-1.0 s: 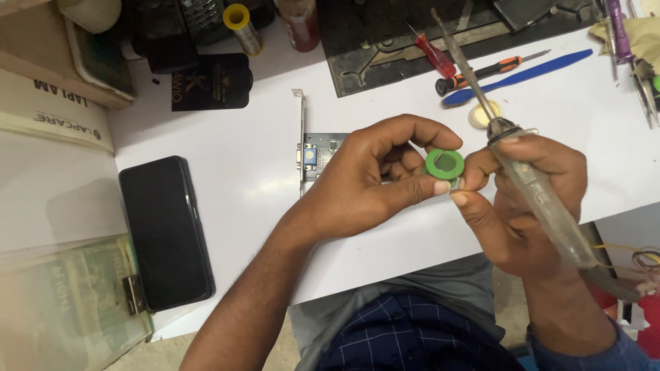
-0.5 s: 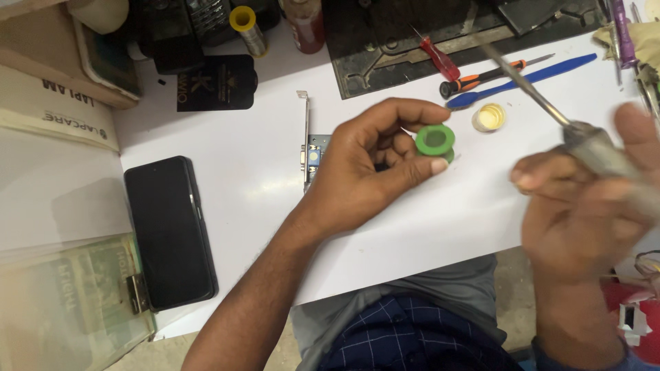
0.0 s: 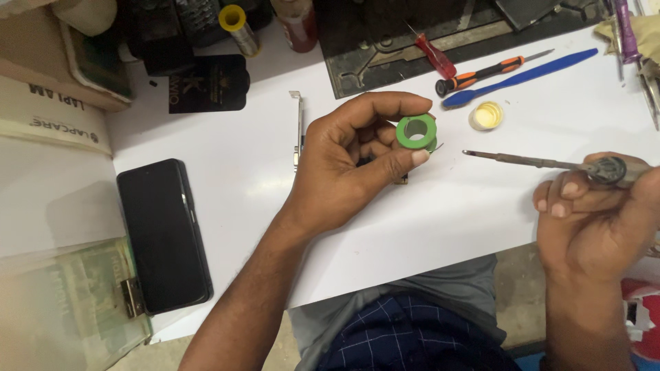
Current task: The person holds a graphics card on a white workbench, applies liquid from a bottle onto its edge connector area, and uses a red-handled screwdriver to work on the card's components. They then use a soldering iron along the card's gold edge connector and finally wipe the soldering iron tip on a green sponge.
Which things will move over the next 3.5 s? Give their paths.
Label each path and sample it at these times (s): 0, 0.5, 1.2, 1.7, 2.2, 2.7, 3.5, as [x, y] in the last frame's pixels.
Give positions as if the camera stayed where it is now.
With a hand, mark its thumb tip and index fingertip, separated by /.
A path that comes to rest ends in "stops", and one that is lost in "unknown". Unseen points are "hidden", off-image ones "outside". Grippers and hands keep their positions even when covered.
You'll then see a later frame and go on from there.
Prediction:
green solder wire spool: [417, 132] [427, 146] stops
left hand: [420, 157]/[424, 111] [427, 170]/[435, 122] [431, 172]/[439, 124] stops

